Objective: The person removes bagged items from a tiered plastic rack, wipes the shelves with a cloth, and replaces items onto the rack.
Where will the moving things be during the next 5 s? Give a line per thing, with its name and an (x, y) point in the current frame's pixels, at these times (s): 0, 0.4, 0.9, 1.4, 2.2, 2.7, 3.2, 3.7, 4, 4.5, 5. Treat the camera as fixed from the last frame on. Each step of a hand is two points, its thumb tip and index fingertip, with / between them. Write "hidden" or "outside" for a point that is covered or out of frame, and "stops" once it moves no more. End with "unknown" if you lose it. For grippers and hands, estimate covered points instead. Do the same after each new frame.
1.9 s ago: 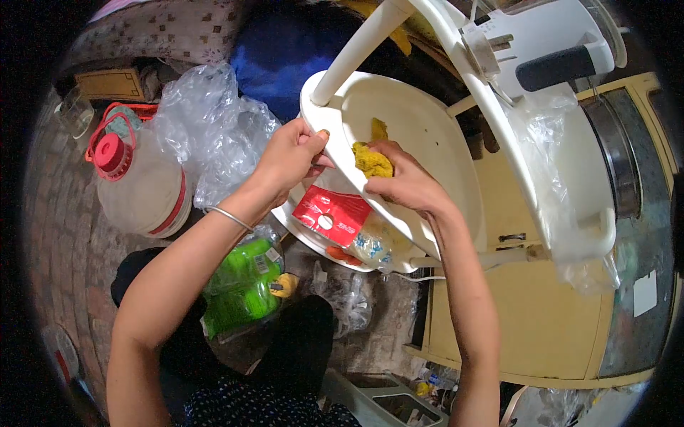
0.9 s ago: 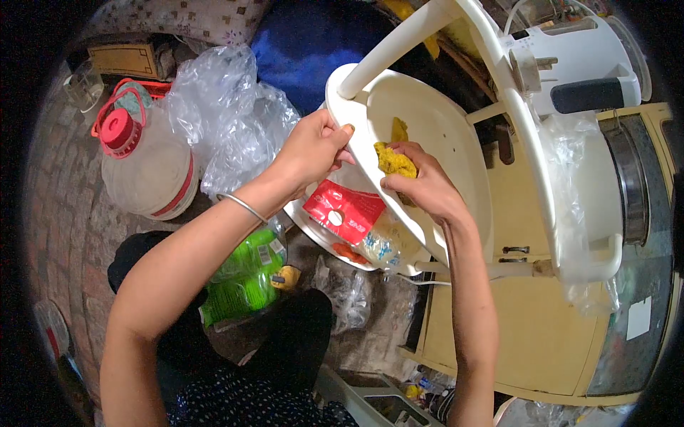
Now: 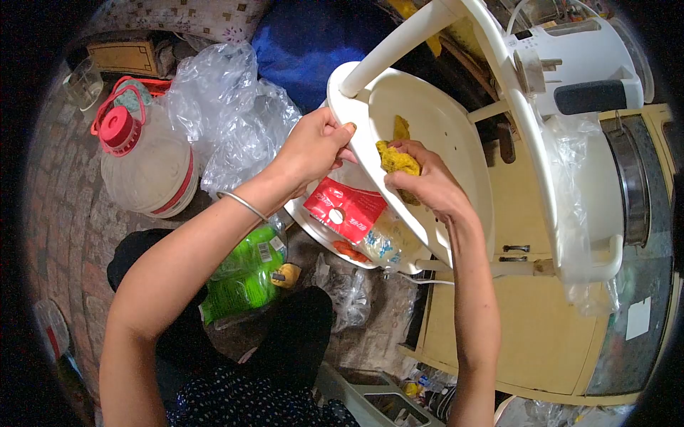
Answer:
yellow cleaning cloth: (399, 159) (398, 159) (369, 124) (385, 172) (433, 226) (397, 106) (471, 211) (400, 149) (474, 216) (453, 251) (355, 282)
left hand: (355, 127)/(354, 131) (355, 127)/(355, 131) (353, 128)/(354, 132) (355, 127)/(354, 133) (350, 117)/(359, 139) (354, 116)/(361, 136) (354, 117)/(359, 135) (355, 116)/(357, 135) (356, 117)/(357, 136) (357, 118)/(357, 139) (342, 269)/(347, 237)
right hand: (391, 179)/(394, 155) (391, 177)/(394, 154) (380, 147)/(378, 128) (397, 206)/(390, 182) (442, 255)/(440, 236) (394, 124)/(386, 106) (471, 204)/(475, 206) (412, 176)/(404, 155) (472, 223)/(470, 218) (469, 247)/(460, 233) (383, 284)/(370, 268)

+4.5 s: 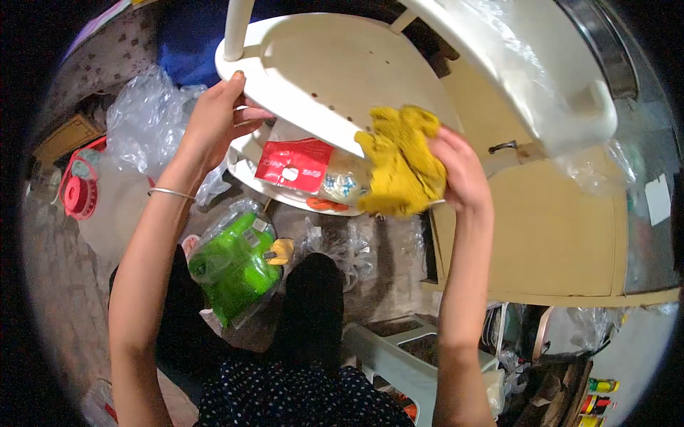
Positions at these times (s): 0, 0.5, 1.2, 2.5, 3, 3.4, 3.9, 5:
yellow cleaning cloth: (402, 160) (317, 231) (217, 168) (158, 132) (147, 94) (163, 70) (209, 93) (329, 160)
bright green packet in clear plastic: (235, 264) (235, 264) (233, 267) (249, 286) (293, 283) (339, 87) (330, 83) (339, 61)
left hand: (242, 74)/(256, 93) (282, 220)/(283, 188) (208, 197)/(210, 162) (155, 152)/(156, 117) (146, 103)/(151, 77) (161, 69)/(168, 55) (206, 84)/(225, 71) (328, 180)/(344, 122)
right hand: (418, 149)/(405, 138) (345, 222)/(329, 211) (251, 278)/(261, 286) (300, 308)/(290, 307) (407, 308)/(397, 272) (411, 116)/(390, 111) (373, 170)/(404, 119) (387, 183)/(408, 144)

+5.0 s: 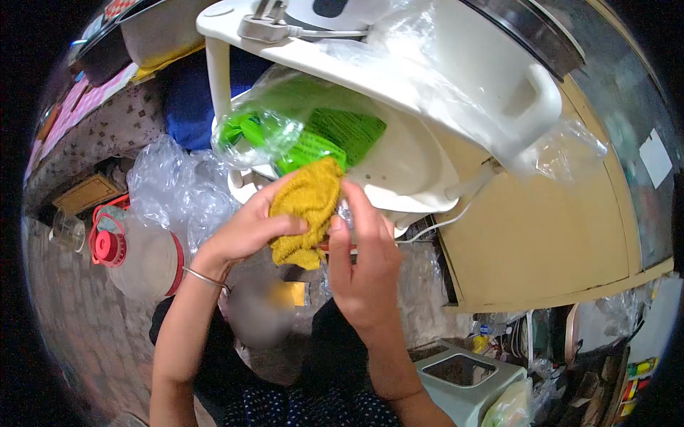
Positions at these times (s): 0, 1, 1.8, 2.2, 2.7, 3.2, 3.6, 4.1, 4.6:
yellow cleaning cloth: (306, 209) (204, 185) (215, 233) (258, 263) (250, 278) (206, 299) (180, 294) (211, 309) (216, 297)
bright green packet in clear plastic: (299, 130) (310, 145) (297, 178) stops
pale green and cream food bag: (509, 408) (509, 408) (509, 408) (508, 414) (463, 285) (307, 115) (304, 121) stops
clear bag of dark dried food: (357, 283) (357, 283) (357, 283) (357, 283) (357, 283) (357, 283) (357, 283) (347, 282) (371, 275)
left hand: (304, 226)/(316, 177) (168, 206)/(191, 185) (239, 217)/(243, 188) (227, 262)/(253, 218) (213, 297)/(258, 256) (174, 331)/(216, 277) (179, 271)/(172, 276) (208, 299)/(198, 300) (226, 288)/(212, 288)
right hand: (345, 221)/(356, 188) (307, 230)/(311, 193) (529, 408)/(544, 413) (517, 422)/(510, 416) (504, 299)/(486, 282) (370, 88)/(362, 83) (425, 195)/(412, 199) (350, 297)/(348, 284) (385, 285)/(390, 274)

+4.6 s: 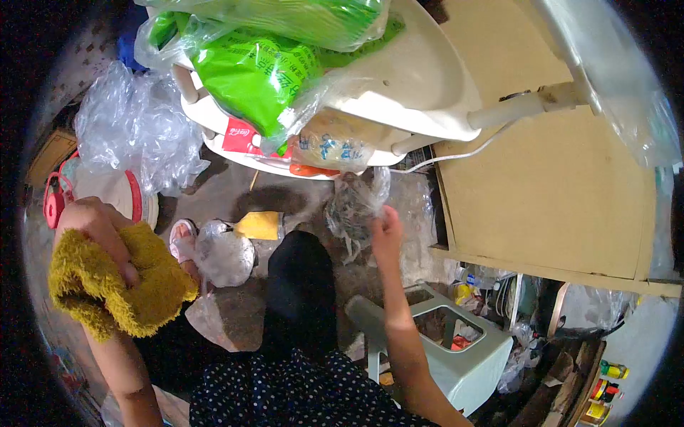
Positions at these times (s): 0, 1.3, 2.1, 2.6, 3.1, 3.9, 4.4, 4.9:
yellow cleaning cloth: (120, 280) (164, 263) (150, 233) (136, 256) (140, 272) (86, 158) (54, 147) (76, 142)
clear bag of dark dried food: (356, 208) (411, 216) (492, 250) (456, 113) (431, 53) (419, 79) stops
left hand: (126, 267)/(119, 262) (113, 280)/(157, 204) (108, 281)/(155, 187) (104, 306)/(140, 214) (112, 318)/(147, 230) (53, 220)/(78, 138) unknown
right hand: (372, 223)/(378, 210) (410, 245)/(418, 232) (515, 273)/(525, 254) (515, 127)/(528, 114) (476, 87)/(505, 72) (449, 178)/(457, 165) (353, 188)/(356, 183) (321, 170)/(323, 164)

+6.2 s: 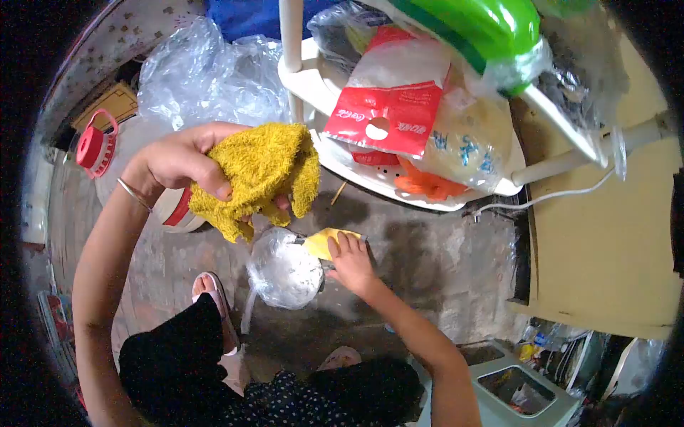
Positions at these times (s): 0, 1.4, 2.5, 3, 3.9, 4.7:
yellow cleaning cloth: (256, 176) (375, 247) (384, 258) (388, 268) (380, 273) (306, 204)
yellow packet with binder clip: (329, 243) (371, 277) (532, 247) (548, 224) (511, 136) (442, 255)
left hand: (223, 209)/(283, 158) (348, 276)/(372, 248) (352, 284)/(387, 248) (353, 292)/(390, 260) (351, 291)/(384, 263) (298, 221)/(310, 188)
right hand: (331, 267)/(334, 239) (386, 291)/(383, 276) (540, 269)/(548, 255) (550, 245)/(563, 235) (517, 143)/(522, 144) (451, 281)/(454, 268)

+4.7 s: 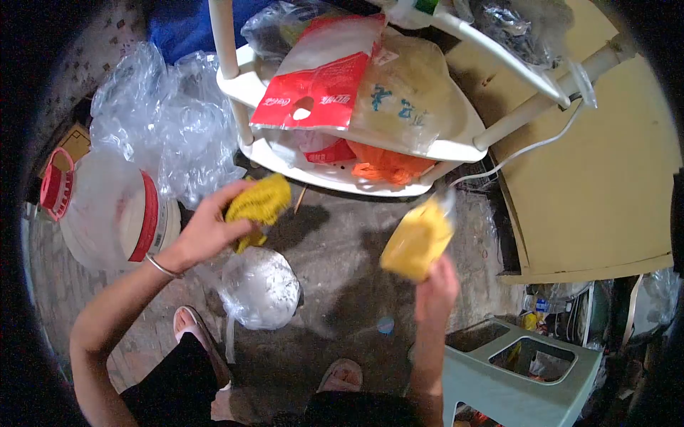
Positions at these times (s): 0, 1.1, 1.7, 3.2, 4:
yellow cleaning cloth: (259, 208) (357, 314) (372, 319) (366, 338) (569, 386)
yellow packet with binder clip: (418, 239) (381, 301) (409, 312) (409, 318) (450, 358)
clear bag of white powder: (260, 288) (263, 287) (221, 263) (261, 237) (619, 336)
left hand: (253, 227)/(261, 190) (260, 314)/(270, 281) (247, 252)/(248, 251) (300, 265)/(303, 227) (474, 287)/(475, 273)
right hand: (433, 263)/(434, 250) (369, 308)/(366, 300) (394, 314)/(390, 304) (376, 335)/(377, 321) (609, 405)/(613, 394)

